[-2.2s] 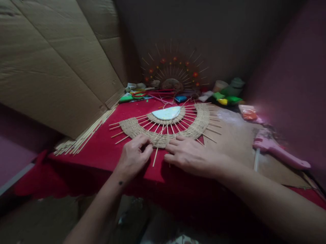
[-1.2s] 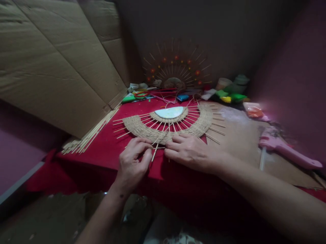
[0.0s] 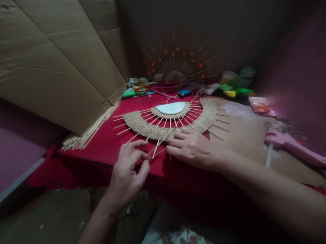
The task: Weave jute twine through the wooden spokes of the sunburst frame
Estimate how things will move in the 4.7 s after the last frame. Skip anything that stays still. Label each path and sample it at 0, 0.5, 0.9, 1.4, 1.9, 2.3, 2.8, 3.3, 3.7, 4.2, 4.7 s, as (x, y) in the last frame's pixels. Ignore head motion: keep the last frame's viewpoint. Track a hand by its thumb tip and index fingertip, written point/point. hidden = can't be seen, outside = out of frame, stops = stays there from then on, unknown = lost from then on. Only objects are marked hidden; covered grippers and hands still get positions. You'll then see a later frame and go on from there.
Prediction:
jute twine: (151, 157) (146, 134) (146, 134) (146, 133) (147, 139) (147, 140) (147, 140) (147, 139) (143, 136) (139, 137) (139, 138)
left hand: (146, 158)/(149, 161) (145, 136)/(146, 139) (146, 137)/(146, 139) (146, 136)/(146, 138) (144, 141)/(145, 142) (145, 143)/(144, 142) (144, 140)/(145, 143) (145, 139)/(145, 144) (142, 136)/(142, 140) (137, 137)/(138, 141) (135, 137)/(136, 142)
right hand: (171, 151)/(173, 153) (170, 153)/(172, 154) (171, 154)/(173, 156) (166, 152)/(167, 130) (165, 162)/(167, 128) (167, 161)/(166, 126) (167, 162)/(166, 129) unknown

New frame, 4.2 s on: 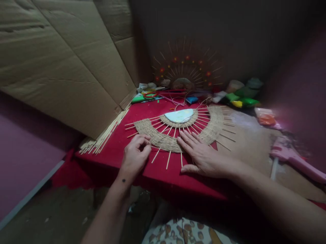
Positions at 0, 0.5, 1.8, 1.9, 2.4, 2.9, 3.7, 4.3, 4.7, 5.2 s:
jute twine: (151, 144) (151, 145) (144, 157) (144, 156) (143, 152) (146, 147) (144, 145) (143, 146) (144, 148) (145, 145)
left hand: (150, 144)/(150, 148) (148, 144)/(149, 148) (141, 156)/(141, 158) (140, 155)/(141, 158) (139, 152)/(142, 153) (144, 148)/(146, 152) (141, 145)/(143, 147) (141, 147)/(142, 149) (142, 147)/(144, 148) (144, 146)/(144, 141)
right hand: (180, 172)/(176, 139) (170, 150)/(165, 152) (157, 162)/(160, 161) (158, 161)/(160, 161) (158, 162)/(160, 162) (164, 170)/(166, 169) (173, 174)/(174, 173) (170, 168)/(168, 167) (155, 157)/(153, 158) (155, 155)/(152, 156)

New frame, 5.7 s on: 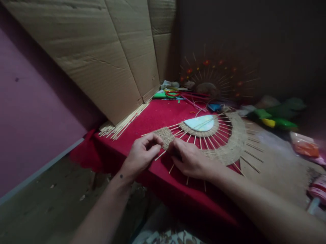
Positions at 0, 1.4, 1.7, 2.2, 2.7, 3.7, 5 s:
jute twine: (163, 145) (147, 150) (147, 150) (151, 135) (154, 132) (146, 141) (154, 137)
left hand: (161, 145)/(161, 144) (140, 149)/(144, 147) (140, 147)/(144, 146) (145, 136)/(148, 135) (150, 136)/(151, 137) (140, 144)/(142, 146) (150, 139)/(152, 139)
right hand: (176, 157)/(171, 156) (170, 170)/(172, 170) (172, 169)/(172, 169) (178, 178)/(179, 179) (174, 160)/(173, 164) (154, 161)/(154, 160) (162, 140)/(160, 140)

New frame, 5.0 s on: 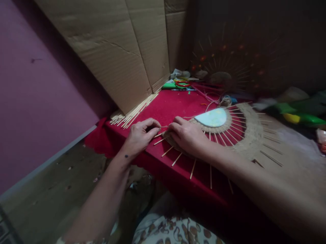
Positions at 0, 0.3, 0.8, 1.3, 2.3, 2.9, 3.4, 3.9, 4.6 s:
jute twine: (164, 127) (165, 123) (166, 134) (164, 140) (166, 144) (167, 146) (176, 152) (180, 143) (180, 149)
left hand: (160, 129)/(161, 130) (159, 130)/(160, 131) (159, 133)/(162, 134) (163, 140)/(163, 142) (161, 141)/(165, 143) (162, 142)/(166, 144) (161, 142)/(165, 143) (162, 127)/(165, 128) (173, 141)/(173, 142)
right hand: (172, 131)/(169, 131) (174, 125)/(170, 117) (170, 134)/(166, 136) (160, 147)/(159, 151) (157, 164)/(160, 166) (156, 171)/(162, 169) (177, 155)/(181, 160) (186, 146)/(179, 144) (184, 151)/(183, 154)

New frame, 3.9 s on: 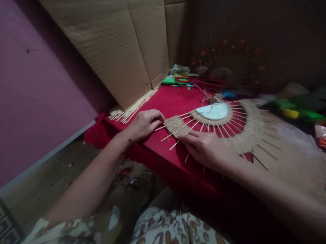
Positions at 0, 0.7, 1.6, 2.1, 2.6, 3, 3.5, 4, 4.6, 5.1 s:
woven sunburst frame with white center: (213, 125) (214, 124) (213, 125) (214, 125) (215, 124) (215, 124) (216, 125) (220, 126) stops
jute twine: (179, 138) (180, 144) (173, 152) (174, 152) (178, 154) (194, 144) (208, 152) (213, 154) (214, 157) (208, 160)
left hand: (162, 122)/(164, 123) (172, 136)/(172, 137) (176, 140)/(172, 141) (177, 138)/(178, 139) (174, 142)/(170, 147) (176, 141)/(172, 145) (176, 143)/(178, 135) (206, 157)/(208, 158) (197, 156)/(200, 144) (198, 156)/(196, 155)
right hand: (185, 141)/(178, 139) (183, 145)/(183, 148) (176, 158)/(174, 159) (183, 156)/(183, 160) (185, 158)/(184, 161) (198, 146)/(193, 149) (212, 153)/(208, 157) (219, 158)/(213, 159) (222, 159)/(218, 163) (219, 164)/(217, 169)

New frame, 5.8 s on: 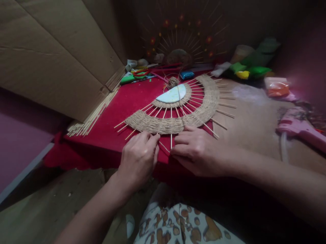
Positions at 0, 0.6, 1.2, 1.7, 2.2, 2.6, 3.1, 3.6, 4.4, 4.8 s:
jute twine: (167, 150) (170, 139) (183, 131) (184, 135) (192, 120) (185, 102) (198, 75) (186, 109) (192, 138) (193, 149)
left hand: (158, 142)/(160, 138) (155, 142)/(158, 137) (149, 141)/(153, 133) (160, 138)/(162, 133) (177, 141)/(176, 140) (177, 139)/(175, 142) (178, 140)/(175, 143) (177, 137)/(177, 137) (175, 141)/(177, 139) (175, 139)/(176, 137)
right hand: (176, 154)/(177, 158) (180, 138)/(177, 142) (186, 131)/(187, 135) (190, 134)/(189, 138) (197, 115)/(198, 123) (193, 74)/(188, 78) (205, 14)/(203, 11) (194, 107)/(182, 106) (202, 137)/(200, 142) (204, 150)/(206, 158)

